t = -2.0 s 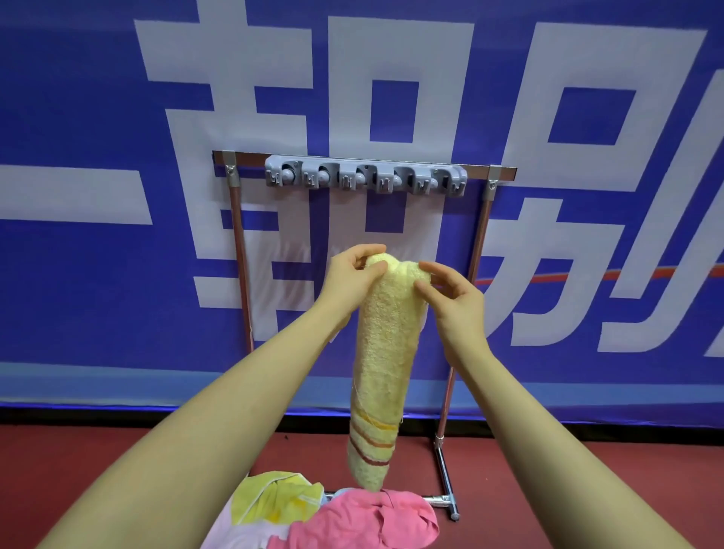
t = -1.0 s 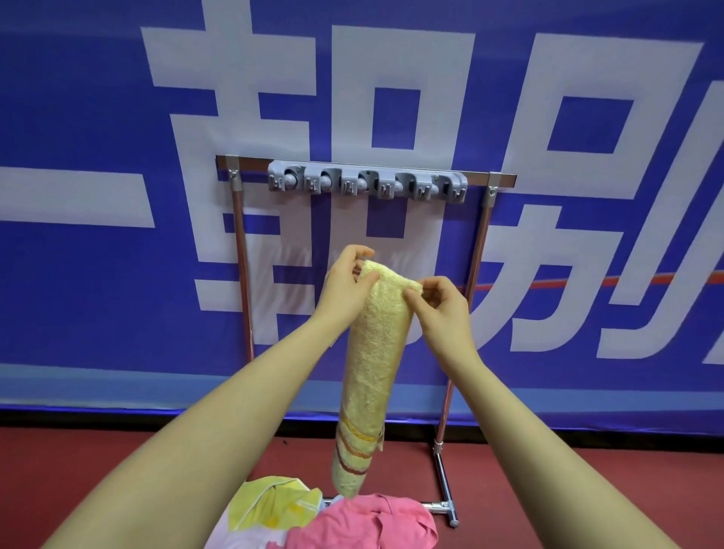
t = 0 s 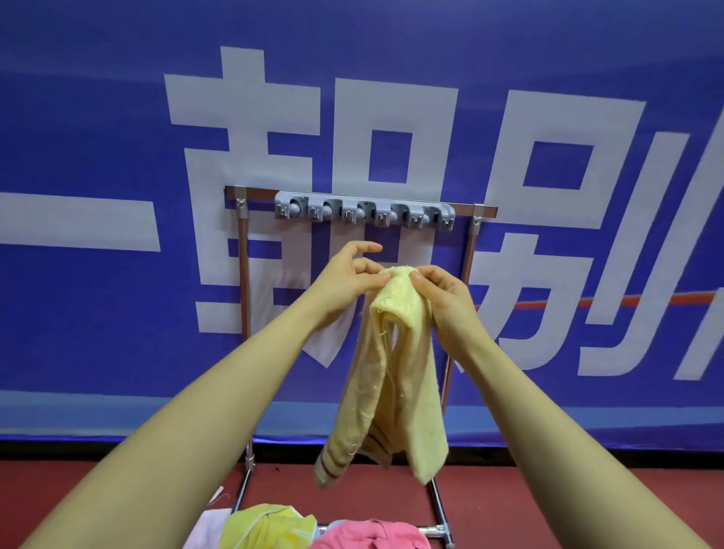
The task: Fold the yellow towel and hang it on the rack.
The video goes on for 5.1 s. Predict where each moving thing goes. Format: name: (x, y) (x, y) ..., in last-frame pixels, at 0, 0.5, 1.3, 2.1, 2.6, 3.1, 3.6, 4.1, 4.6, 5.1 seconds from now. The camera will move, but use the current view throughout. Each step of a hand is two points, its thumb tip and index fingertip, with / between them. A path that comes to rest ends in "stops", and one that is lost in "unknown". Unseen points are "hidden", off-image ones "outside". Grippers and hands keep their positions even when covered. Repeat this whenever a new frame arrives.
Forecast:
pale yellow striped towel: (393, 368) (425, 359) (434, 275) (441, 286) (447, 290) (445, 290) (441, 280) (435, 281) (440, 281) (444, 278)
left hand: (389, 276)/(385, 249) (427, 269)/(425, 258) (446, 213)/(444, 211) (442, 233)/(441, 230) (455, 262)/(438, 254) (446, 258)/(441, 262) (435, 264)/(436, 265) (431, 261)/(433, 261) (430, 285)/(426, 271) (440, 297)/(441, 291)
right hand: (408, 275)/(402, 277) (459, 263)/(450, 264) (460, 219)/(460, 219) (467, 237)/(449, 243) (463, 255)/(461, 253) (463, 260)/(461, 255) (446, 283)/(461, 273) (427, 286)/(441, 275) (444, 291)/(444, 290) (442, 293)/(439, 290)

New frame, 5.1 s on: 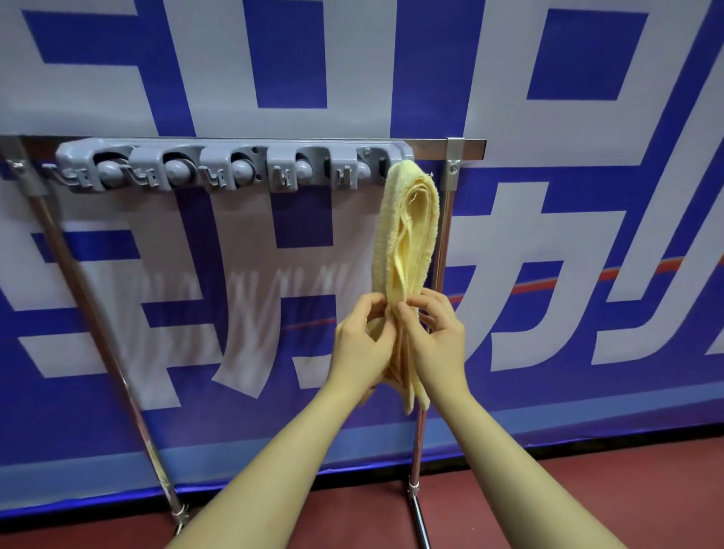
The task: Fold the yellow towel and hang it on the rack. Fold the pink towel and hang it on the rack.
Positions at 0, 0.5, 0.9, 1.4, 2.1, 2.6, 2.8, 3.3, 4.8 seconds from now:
pale yellow striped towel: (404, 272) (400, 275) (404, 272) (407, 272) (389, 296) stops
left hand: (397, 314)/(396, 303) (376, 312)/(373, 306) (366, 320)/(354, 296) (396, 351)/(395, 331) outside/(292, 518) outside outside outside outside
right hand: (399, 306)/(395, 301) (390, 310)/(424, 291) (424, 328)/(421, 324) (406, 359)/(402, 348) outside/(345, 530) outside outside outside outside

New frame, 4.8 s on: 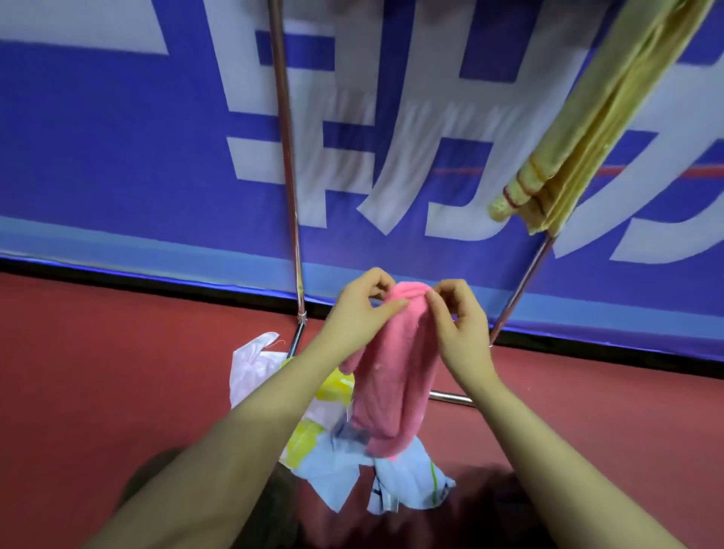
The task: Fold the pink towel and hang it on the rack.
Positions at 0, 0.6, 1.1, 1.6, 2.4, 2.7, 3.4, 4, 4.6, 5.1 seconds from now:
pink towel: (396, 368) (450, 363) (427, 362) (408, 360) (411, 380) (412, 375) (468, 376) (428, 368) (406, 361) (460, 368)
left hand: (405, 303)/(395, 298) (404, 250)/(398, 250) (485, 191)/(494, 189) (430, 239)/(424, 224) (440, 229)/(442, 227) (418, 267)/(410, 249) (485, 276)/(481, 275) (437, 222)/(449, 222) (454, 215)/(458, 213) (418, 285)/(412, 290)
right hand: (430, 294)/(428, 301) (530, 261)/(527, 272) (475, 216)/(457, 222) (475, 205)/(468, 215) (457, 227)/(455, 221) (491, 202)/(499, 203) (542, 187)/(552, 188) (545, 214)/(570, 193) (465, 224)/(467, 228) (550, 203)/(540, 208)

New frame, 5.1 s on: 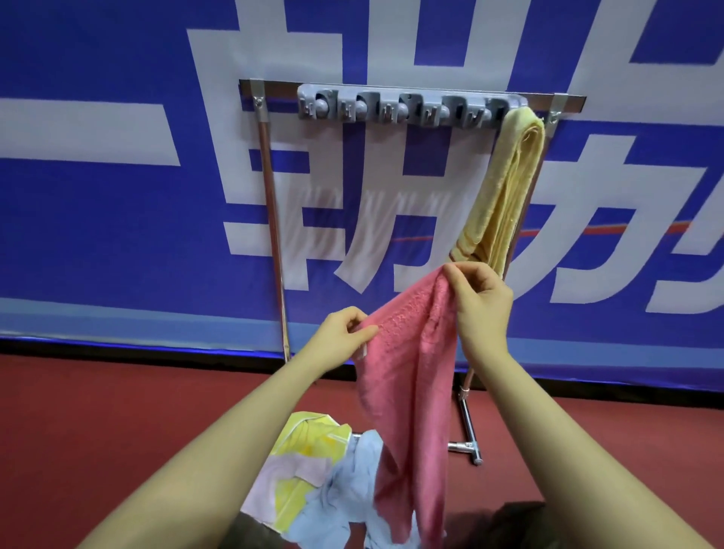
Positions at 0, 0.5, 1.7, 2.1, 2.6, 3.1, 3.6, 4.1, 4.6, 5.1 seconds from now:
pink towel: (411, 391) (405, 391) (399, 401) (397, 413) (367, 399) (382, 395) (391, 394) (394, 380) (420, 383) (396, 389)
left hand: (375, 329)/(371, 332) (375, 287)/(376, 291) (380, 303)/(392, 298) (382, 310)/(401, 295) (388, 284)/(389, 286) (385, 282)/(384, 287) (399, 276)/(400, 281) (385, 290)/(374, 303) (374, 309)/(357, 318) (360, 274)/(359, 285)
right hand: (451, 265)/(445, 268) (438, 292)/(444, 289) (415, 290)/(414, 295) (414, 302)/(409, 299) (386, 306)/(392, 287) (403, 284)/(398, 276) (403, 289)/(408, 273) (438, 268)/(438, 255) (454, 268)/(451, 256) (458, 271)/(455, 255)

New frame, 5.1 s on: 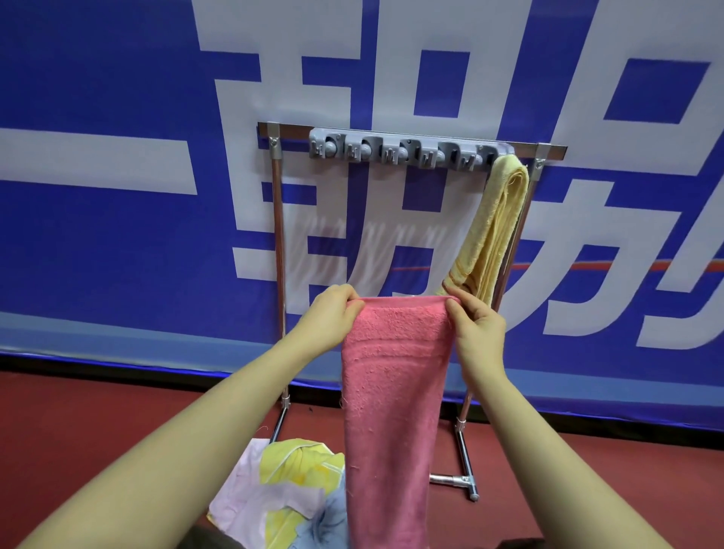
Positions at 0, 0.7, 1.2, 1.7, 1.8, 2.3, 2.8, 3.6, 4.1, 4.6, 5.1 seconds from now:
pink towel: (391, 408) (386, 398) (391, 404) (400, 408) (401, 411) (402, 410) (395, 402) (376, 402) (375, 400) (403, 392) (386, 386)
left hand: (361, 299)/(360, 309) (360, 284)/(356, 289) (367, 290)/(369, 287) (376, 312)/(391, 314) (379, 313)/(392, 314) (397, 320)/(409, 308) (416, 299)/(417, 296) (411, 294)/(414, 291) (409, 285)/(398, 266) (394, 277)/(389, 277) (391, 276)/(381, 268)
right hand: (450, 299)/(447, 284) (452, 293)/(446, 283) (458, 286)/(454, 281) (454, 291)/(452, 287) (455, 292)/(452, 288) (445, 299)/(443, 294) (417, 295)/(418, 289) (410, 298)/(409, 288) (409, 294)/(409, 281) (433, 279)/(427, 266) (432, 265)/(431, 260)

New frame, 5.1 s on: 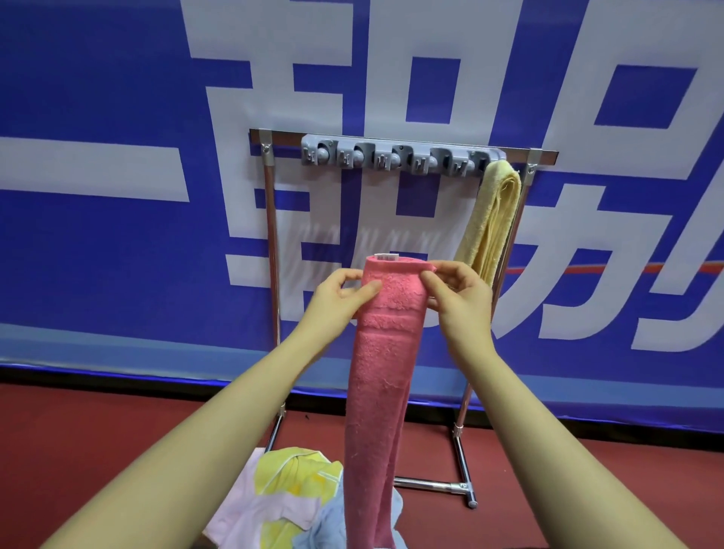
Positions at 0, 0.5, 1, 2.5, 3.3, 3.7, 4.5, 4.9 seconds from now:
pink towel: (379, 396) (388, 385) (359, 388) (387, 380) (394, 378) (399, 374) (400, 385) (399, 389)
left hand: (383, 284)/(374, 276) (375, 316)/(363, 297) (366, 270)/(378, 261) (351, 280)/(338, 266) (407, 296)/(389, 249) (395, 284)/(399, 249) (384, 308)/(369, 262) (392, 290)/(392, 273)
right hand: (424, 273)/(423, 267) (440, 257)/(444, 256) (428, 281)/(416, 283) (390, 286)/(396, 284) (433, 276)/(434, 277) (426, 280)/(428, 280) (407, 295)/(415, 296) (424, 291)/(430, 284)

